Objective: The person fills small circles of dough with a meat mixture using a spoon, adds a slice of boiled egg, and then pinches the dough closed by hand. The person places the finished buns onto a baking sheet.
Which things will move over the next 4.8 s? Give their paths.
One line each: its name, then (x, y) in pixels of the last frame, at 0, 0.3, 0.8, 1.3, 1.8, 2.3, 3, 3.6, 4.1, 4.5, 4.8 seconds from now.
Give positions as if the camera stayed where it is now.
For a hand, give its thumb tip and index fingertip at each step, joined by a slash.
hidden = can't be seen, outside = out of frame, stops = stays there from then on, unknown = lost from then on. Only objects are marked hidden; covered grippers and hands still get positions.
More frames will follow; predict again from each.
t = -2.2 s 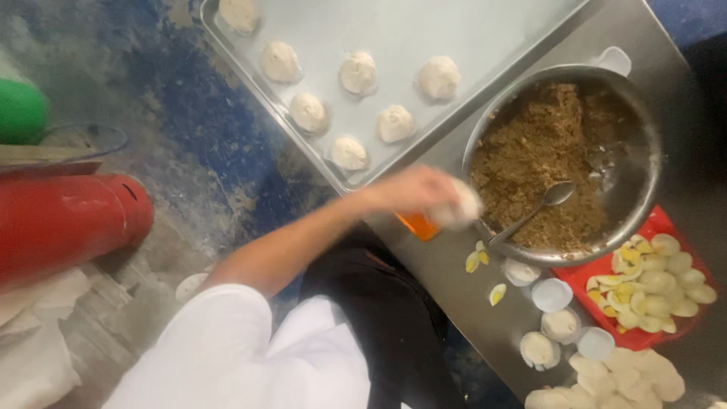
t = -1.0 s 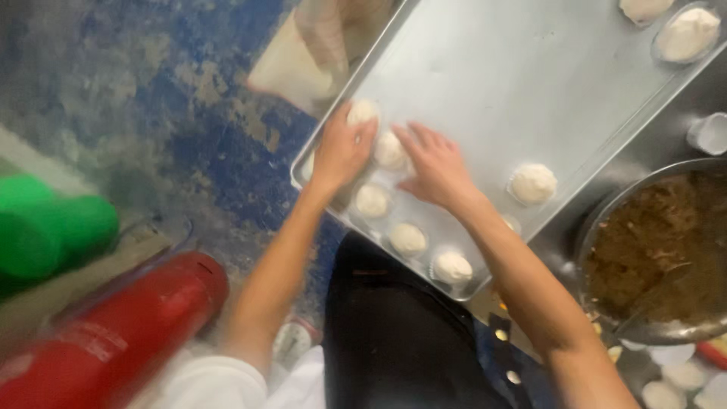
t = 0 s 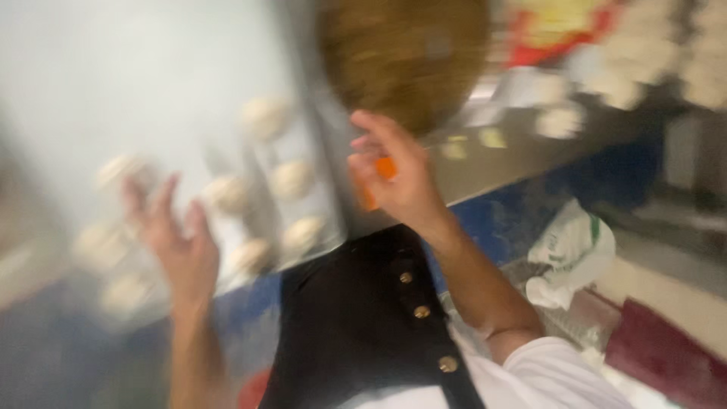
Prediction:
dough piece made into a bun: hidden (648, 162) (648, 162) (648, 162) (648, 162) (648, 162) (648, 162) (648, 162) (553, 171) (615, 193) (610, 197)
filled bun in paper liner: (156, 163) (148, 176) stops
filled bun in paper liner: (602, 113) (602, 113) (509, 129) (510, 147) (373, 141) (212, 81) (237, 66) hidden hidden hidden hidden
filled bun in paper liner: (551, 89) (551, 89) (559, 137) (571, 130) (589, 139) outside hidden hidden hidden hidden hidden
filled bun in paper liner: (560, 119) (560, 119) (559, 144) (558, 163) (575, 186) (321, 40) (326, 19) hidden hidden hidden hidden
left hand: (194, 203)/(177, 181) (434, 202)/(445, 177) (522, 158)/(505, 152) (534, 159)/(515, 162) (383, 141)/(387, 152) (235, 89)/(234, 91) (275, 79)/(265, 67) (465, 118)/(471, 94) (723, 361)/(644, 362) outside/(726, 255) (606, 128)/(632, 128)
right hand: (354, 159)/(358, 116) (623, 145)/(635, 132) (546, 154)/(590, 124) (558, 141)/(584, 118) (595, 149)/(598, 124) outside (309, 20)/outside (573, 153)/(590, 137) (560, 160)/(573, 159) (629, 198)/(623, 182) (609, 192)/(600, 174)

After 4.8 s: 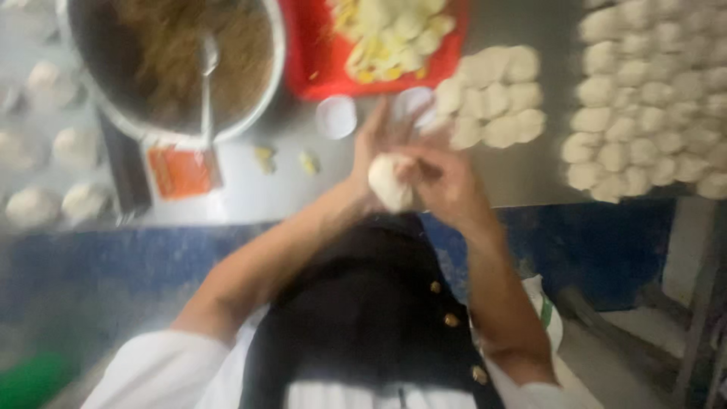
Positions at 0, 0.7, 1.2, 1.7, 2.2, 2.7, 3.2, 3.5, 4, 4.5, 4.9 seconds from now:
metal spoon: (208, 82) (208, 82) (208, 82) (205, 80) (177, 66) (190, 125) (161, 100) (140, 101) (152, 95) (160, 105) (158, 99)
dough piece made into a bun: (391, 182) (319, 214) (218, 267) (224, 332) (154, 187) (132, 163) (124, 86) (101, 94) (105, 102) (104, 107) (98, 104)
left hand: (378, 103)/(426, 100) (287, 139)/(343, 99) (242, 279)/(255, 271) (186, 336)/(236, 318) (165, 181)/(175, 168) (141, 158)/(164, 153) (118, 79)/(142, 69) (112, 88)/(129, 75) (124, 98)/(134, 83) (128, 106)/(134, 81) (125, 104)/(129, 83)
right hand: (404, 176)/(396, 157) (323, 205)/(333, 106) (228, 240)/(221, 228) (207, 104)/(228, 111) (192, 88)/(191, 76) (198, 128)/(197, 121) (189, 133)/(167, 108) (165, 140)/(145, 114) (175, 137)/(156, 110) stops

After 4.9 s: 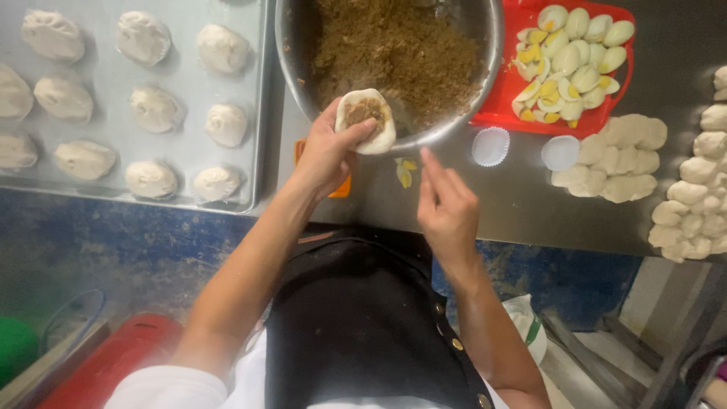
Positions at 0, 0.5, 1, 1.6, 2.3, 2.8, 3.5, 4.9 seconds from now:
dough piece made into a bun: (366, 120) (366, 135) (365, 132) (393, 166) (404, 175) (412, 186) (418, 173) (409, 196)
boiled egg slice: (439, 188) (439, 188) (439, 188) (440, 182) (412, 177) (411, 181) (416, 179) hidden
left hand: (373, 121)/(370, 98) (365, 125)/(370, 115) (364, 137)/(371, 114) (393, 163)/(399, 147) (413, 176)/(415, 155) (420, 191)/(424, 163) (422, 183)/(423, 148) (417, 169)/(425, 137)
right hand: (424, 174)/(425, 148) (425, 184)/(425, 158) (452, 143)/(455, 129) (440, 182)/(446, 174) (424, 191)/(430, 180) (433, 187)/(438, 175) (442, 193)/(451, 169) (412, 200)/(418, 183)

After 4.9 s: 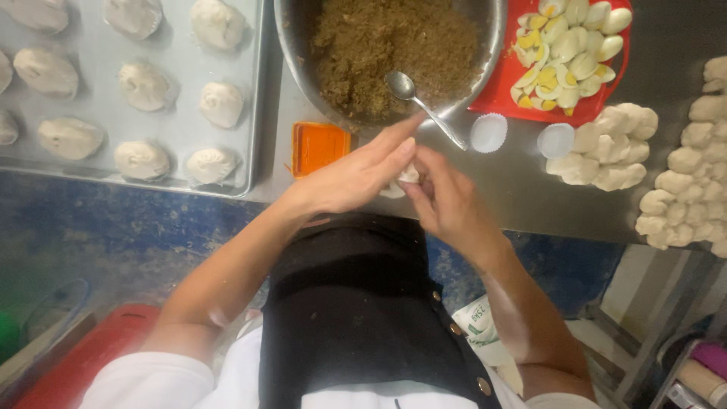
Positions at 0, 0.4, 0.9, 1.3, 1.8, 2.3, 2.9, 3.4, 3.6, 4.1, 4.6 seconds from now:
dough piece made into a bun: (402, 177) (404, 150) (407, 158) (421, 161) (418, 172) (418, 164) (418, 179) (482, 207) (526, 215) (599, 221) (557, 203)
white paper liner: (556, 140) (556, 140) (556, 140) (556, 140) (556, 140) (556, 140) (556, 140) (556, 140) (556, 140) (526, 146) (473, 176)
left hand: (412, 148)/(420, 115) (396, 140)/(411, 114) (378, 132)/(404, 128) (411, 162)/(424, 143) (411, 161)/(426, 145) (389, 132)/(411, 129) (399, 150)/(426, 156) (466, 182)/(471, 196) (484, 182)/(494, 199) (496, 186)/(501, 173) (457, 177)/(448, 163)
right hand: (406, 181)/(412, 163) (417, 166)/(435, 144) (412, 167)/(423, 149) (415, 179)/(432, 149) (432, 183)/(445, 167) (430, 175)/(433, 165) (426, 185)/(432, 173) (476, 218)/(479, 208) (506, 236)/(536, 195) (574, 227)/(587, 206) (528, 211)/(545, 186)

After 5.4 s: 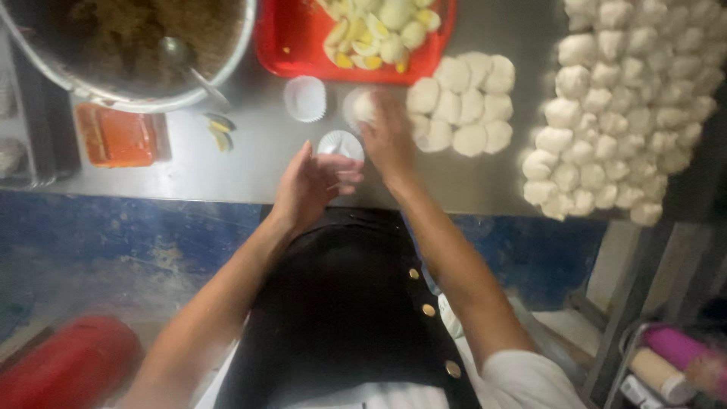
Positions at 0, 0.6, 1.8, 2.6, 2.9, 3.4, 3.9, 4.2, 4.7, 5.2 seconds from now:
metal spoon: (193, 73) (193, 73) (193, 73) (193, 73) (199, 35) (152, 21) (151, 65) (163, 76) (95, 47) (159, 55)
round dough piece: (496, 136) (494, 120) (316, 182) (216, 207) (66, 290) (149, 137) (132, 109) (118, 100) (89, 24) (102, 113)
left hand: (307, 144)/(350, 161) (321, 145)/(351, 158) (266, 93)/(354, 64) (225, 227)/(243, 215) (18, 314)/(42, 277) (148, 126)/(168, 121) (135, 101)/(157, 97) (121, 95)/(141, 90) (84, 14)/outside (100, 97)/(126, 86)
right hand: (364, 121)/(378, 91) (503, 117)/(521, 107) (288, 116)/(408, 68) (236, 88)/(248, 85) (237, 56)/(270, 48) (214, 63)/(207, 41) (205, 82)/(207, 74) (218, 89)/(221, 93) (205, 103)/(183, 68) (233, 86)/(228, 66)

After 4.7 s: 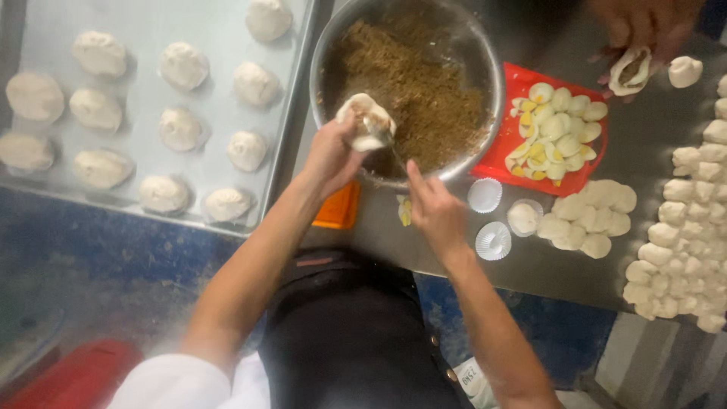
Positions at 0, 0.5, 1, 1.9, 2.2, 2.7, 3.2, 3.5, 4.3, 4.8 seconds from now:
metal spoon: (392, 148) (404, 153) (379, 164) (421, 155) (416, 158) (419, 158) (425, 162) (438, 159) stops
round dough piece: (366, 122) (333, 181) (339, 171) (369, 149) (368, 150) (365, 156) (368, 164) (371, 156) (383, 195) (407, 193)
boiled egg slice: (406, 212) (406, 212) (406, 212) (406, 212) (406, 212) (406, 212) (406, 212) (406, 212) (409, 225) (440, 189)
left hand: (350, 109)/(370, 101) (333, 167)/(341, 159) (333, 152)/(342, 145) (368, 137)/(371, 125) (367, 144)/(371, 132) (372, 155)/(373, 139) (355, 159)/(372, 143) (364, 156)/(376, 142) (377, 194)/(386, 176) (408, 190)/(421, 175)
right hand: (411, 188)/(409, 162) (416, 175)/(412, 158) (404, 188)/(398, 173) (433, 199)/(435, 174) (427, 207)/(428, 184) (434, 203)/(433, 181) (441, 193)/(444, 175) (488, 188)/(483, 185) (405, 223)/(408, 216) (426, 190)/(439, 186)

